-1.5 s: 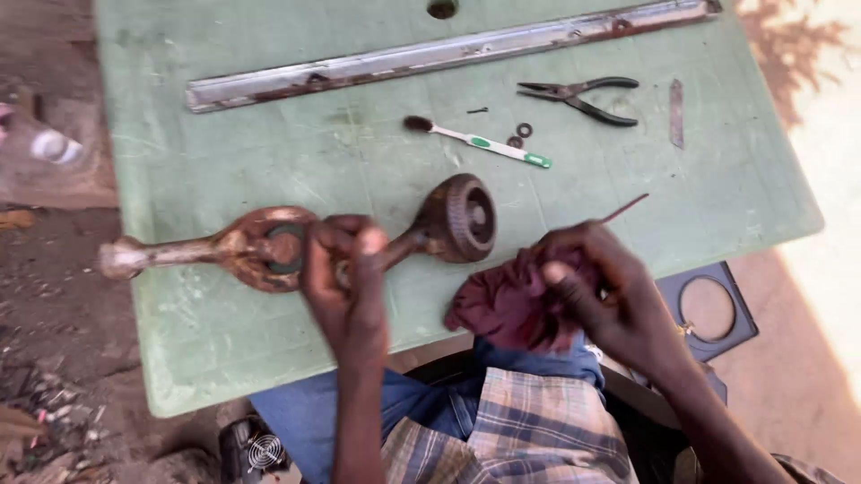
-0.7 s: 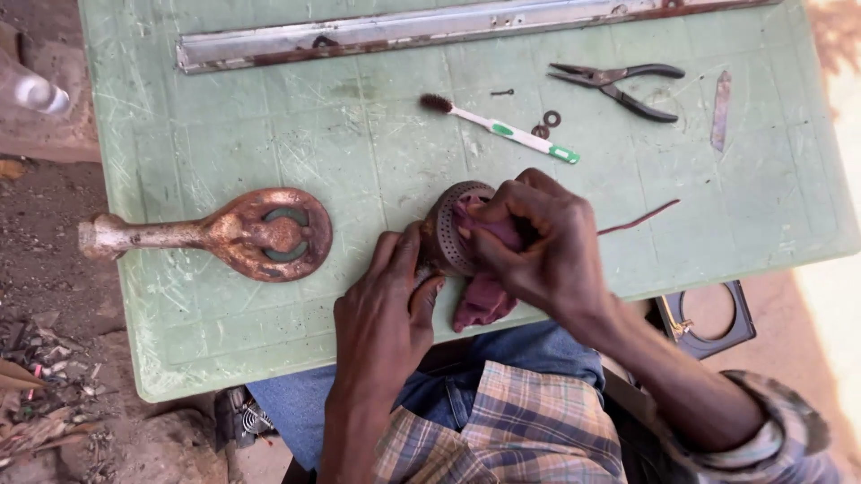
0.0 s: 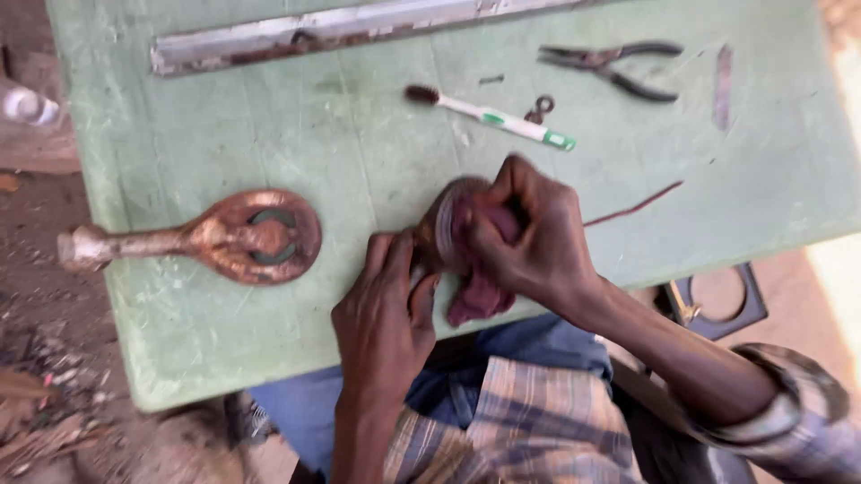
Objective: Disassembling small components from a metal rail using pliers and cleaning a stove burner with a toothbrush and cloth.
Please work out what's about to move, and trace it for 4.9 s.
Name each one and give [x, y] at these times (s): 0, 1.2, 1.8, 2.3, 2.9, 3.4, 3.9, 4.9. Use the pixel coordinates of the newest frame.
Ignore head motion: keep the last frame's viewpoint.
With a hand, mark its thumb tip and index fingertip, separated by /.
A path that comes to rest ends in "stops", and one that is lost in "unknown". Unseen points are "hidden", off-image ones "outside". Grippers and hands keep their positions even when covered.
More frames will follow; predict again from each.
dark perforated stove burner: [447, 229] [432, 263] [429, 242] [399, 201] [412, 208] [404, 223] [405, 229] [406, 283]
maroon cloth: [482, 269] [426, 163] [487, 218] [554, 301] [512, 244] [479, 236] [549, 219] [445, 289]
left hand: [434, 267]/[422, 240] [427, 311]/[432, 255] [426, 336]/[463, 281] [379, 297]/[411, 225] [449, 255]/[374, 168] [443, 252]/[367, 176] [444, 253]/[365, 186] [354, 299]/[420, 301]
right hand: [478, 213]/[499, 220] [438, 73]/[418, 102] [462, 110]/[468, 126] [532, 189]/[514, 192] [458, 189]/[454, 176] [415, 151]/[405, 141] [578, 152]/[558, 126] [517, 338]/[434, 313]

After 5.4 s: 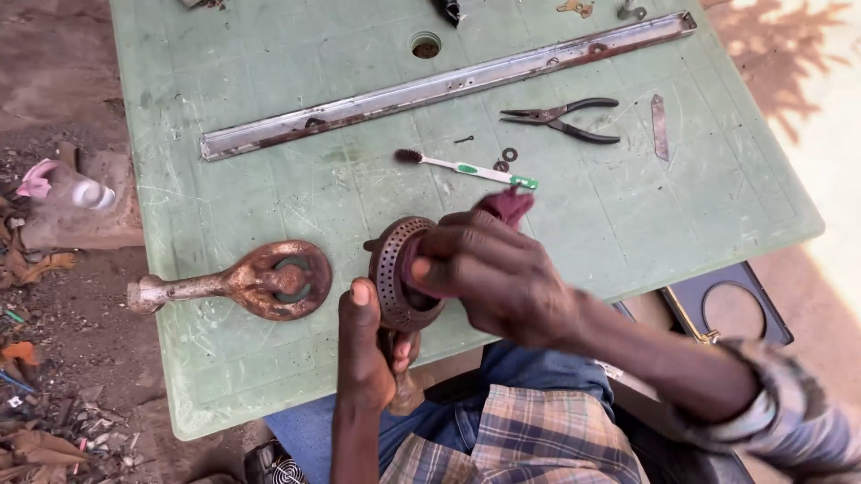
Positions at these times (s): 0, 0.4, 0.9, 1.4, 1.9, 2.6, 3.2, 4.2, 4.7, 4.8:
dark perforated stove burner: [401, 278] [405, 263] [403, 258] [399, 260] [363, 267] [364, 266] [388, 273] [436, 272] [392, 256] [384, 255]
maroon cloth: [500, 210] [443, 251] [486, 344] [420, 232] [539, 298] [483, 269] [458, 297] [470, 334] [493, 262] [466, 288]
left hand: [363, 281]/[399, 321] [395, 295]/[425, 264] [382, 281]/[423, 267] [383, 287]/[404, 320] [293, 288]/[375, 266] [292, 278]/[408, 249] [337, 293]/[387, 307] [464, 317]/[422, 252] [347, 289]/[390, 244] [326, 281]/[338, 242]
right hand: [438, 269]/[434, 278] [436, 244]/[455, 253] [436, 253]/[468, 261] [424, 239]/[458, 254] [516, 244]/[514, 238] [491, 241]/[494, 237] [503, 263]/[492, 236] [456, 291]/[426, 228] [588, 208]/[531, 208] [492, 323]/[489, 311]

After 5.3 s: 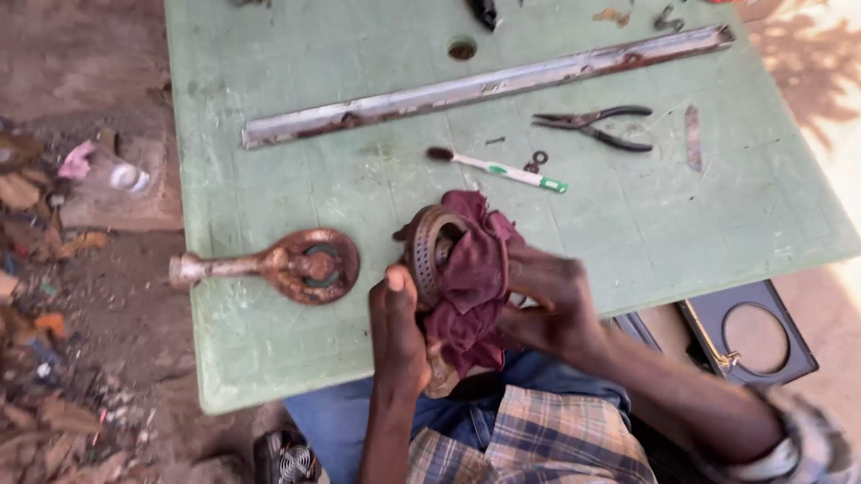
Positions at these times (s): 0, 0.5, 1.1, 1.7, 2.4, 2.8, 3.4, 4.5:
dark perforated stove burner: [430, 255] [420, 245] [445, 282] [425, 270] [384, 268] [400, 264] [407, 277] [396, 223]
maroon cloth: [471, 282] [474, 289] [506, 318] [505, 281] [483, 272] [469, 281] [498, 265] [480, 267]
left hand: [397, 270]/[420, 314] [429, 282]/[430, 254] [393, 275]/[459, 306] [351, 267]/[453, 275] [330, 272]/[434, 259] [345, 268]/[429, 264] [340, 264]/[399, 279] [437, 247]/[421, 220]
right hand: [452, 292]/[464, 296] [482, 291]/[456, 308] [518, 298]/[501, 302] [514, 287]/[508, 283] [490, 217]/[493, 219] [443, 210]/[462, 222] [473, 151]/[494, 170] [480, 279]/[478, 238]

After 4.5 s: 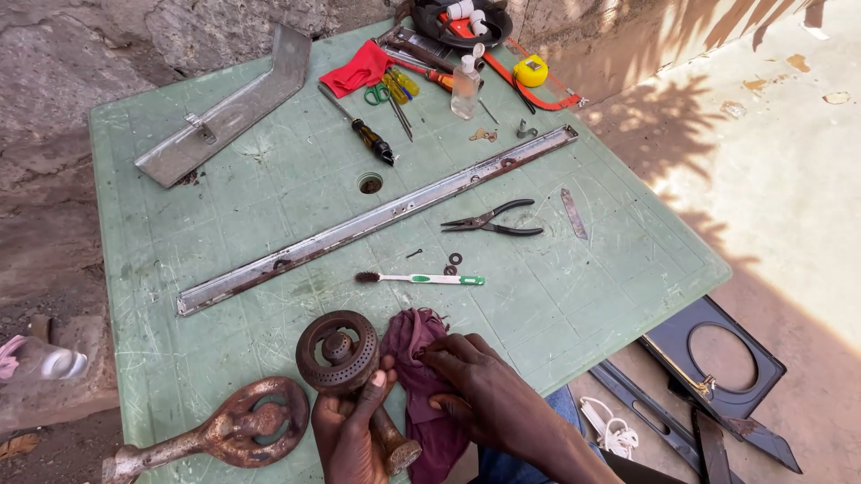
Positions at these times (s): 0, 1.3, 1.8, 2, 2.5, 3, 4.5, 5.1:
dark perforated stove burner: [342, 359] [349, 361] [377, 436] [338, 380] [369, 421] [381, 422] [357, 344] [369, 346]
maroon cloth: [424, 383] [458, 367] [343, 361] [357, 327] [295, 380] [351, 327] [426, 398] [426, 398]
white and green toothbrush: [420, 278] [420, 278] [420, 278] [420, 278] [420, 278] hidden [420, 285] [437, 274]
left hand: [384, 372]/[366, 349] [289, 393]/[352, 342] [368, 382]/[361, 364] [343, 390]/[349, 352] [346, 383]/[371, 358] [413, 413]/[380, 386] [392, 388]/[358, 339] [389, 381]/[370, 357]
right hand: [425, 396]/[417, 356] [486, 380]/[457, 336] [349, 369]/[348, 348] [350, 300]/[355, 305] [323, 378]/[334, 355] [322, 288]/[341, 292] [448, 298]/[439, 282] [475, 292]/[458, 277]

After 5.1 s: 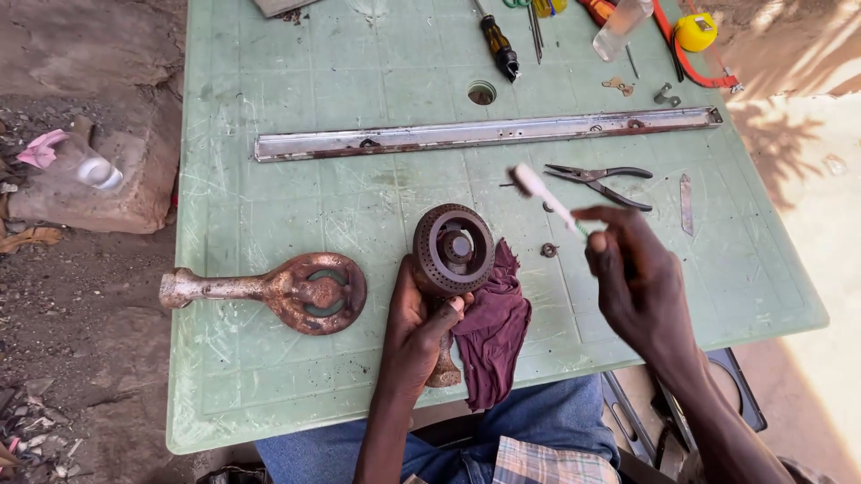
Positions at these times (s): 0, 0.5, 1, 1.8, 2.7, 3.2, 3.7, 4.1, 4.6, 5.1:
dark perforated stove burner: [452, 255] [456, 254] [472, 255] [455, 250] [478, 268] [465, 270] [472, 269] [459, 254] [474, 245] [454, 248]
white and green toothbrush: [554, 206] [516, 265] [524, 257] [599, 227] [511, 270] [507, 243] [512, 237] [548, 241] [569, 275] [558, 250]
left hand: [462, 298]/[449, 267] [464, 295]/[453, 261] [465, 296]/[465, 256] [466, 297]/[451, 258] [478, 313]/[467, 267] [472, 313]/[457, 264] [476, 312]/[453, 257] [483, 291]/[458, 235] [459, 308]/[433, 258] [393, 337]/[382, 299]
right hand: [594, 239]/[577, 218] [556, 272]/[546, 270] [585, 288]/[546, 262] [626, 265]/[605, 262] [560, 273]/[544, 267] [566, 257]/[545, 250] [569, 248]/[544, 245] [570, 279]/[564, 252] [509, 333]/[517, 295] [572, 287]/[568, 309]

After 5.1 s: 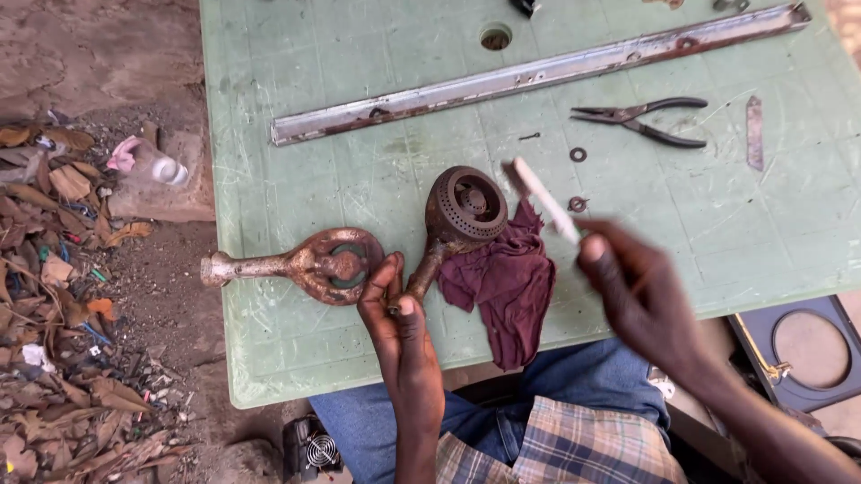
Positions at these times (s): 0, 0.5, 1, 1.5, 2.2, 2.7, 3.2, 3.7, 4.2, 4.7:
dark perforated stove burner: [460, 215] [459, 216] [455, 164] [483, 183] [451, 169] [506, 117] [438, 188] [429, 186] [462, 170] [515, 186]
maroon cloth: [506, 285] [506, 285] [531, 260] [626, 259] [440, 250] [451, 207] [429, 213] [404, 213] [442, 215] [473, 224]
white and green toothbrush: [554, 210] [599, 201] [598, 211] stops
left hand: [402, 307]/[395, 271] [428, 326]/[387, 274] [429, 237]/[405, 204] [442, 261]/[404, 215] [420, 273]/[361, 228] [482, 343]/[369, 188] [439, 212]/[420, 180] [413, 204]/[436, 238] [412, 175]/[438, 228] [429, 192]/[445, 245]
right hand: [586, 247]/[587, 269] [608, 229]/[621, 198] [617, 257]/[612, 262] [737, 217]/[713, 201] [414, 253]/[394, 232] [444, 155]/[472, 127] [467, 210]/[434, 165] [435, 214]/[456, 233] [458, 195]/[477, 234] [486, 175]/[499, 192]

